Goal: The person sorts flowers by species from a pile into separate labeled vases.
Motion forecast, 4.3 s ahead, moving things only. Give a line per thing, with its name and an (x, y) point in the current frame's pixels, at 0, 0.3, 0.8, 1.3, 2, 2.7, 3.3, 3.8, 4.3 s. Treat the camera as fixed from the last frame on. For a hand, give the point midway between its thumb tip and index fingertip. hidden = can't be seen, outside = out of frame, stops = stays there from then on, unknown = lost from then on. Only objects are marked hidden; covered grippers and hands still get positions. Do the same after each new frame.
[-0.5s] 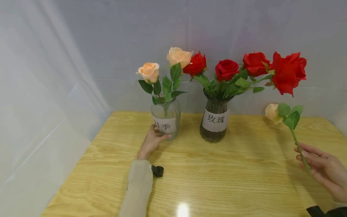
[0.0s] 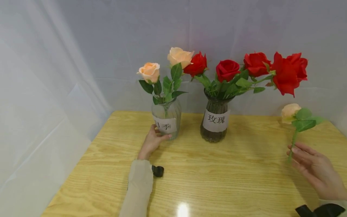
peach rose with leafy stem: (299, 123) (312, 124) (327, 132) (324, 129) (318, 121) (320, 118) (315, 118) (308, 116) (296, 115)
right hand: (285, 144) (284, 143) (279, 144) (273, 139) (267, 134) (265, 131) (257, 128) (247, 125) (237, 125)

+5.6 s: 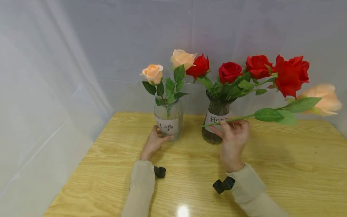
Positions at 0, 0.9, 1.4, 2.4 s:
peach rose with leafy stem: (282, 113) (265, 110) (256, 117) (226, 70)
right hand: (219, 119) (199, 109) (192, 109) (174, 96)

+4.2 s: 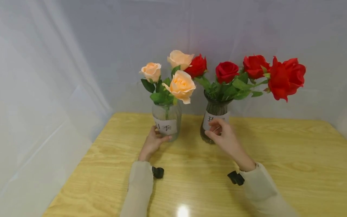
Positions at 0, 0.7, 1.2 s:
right hand: (202, 128) (242, 133) (268, 138)

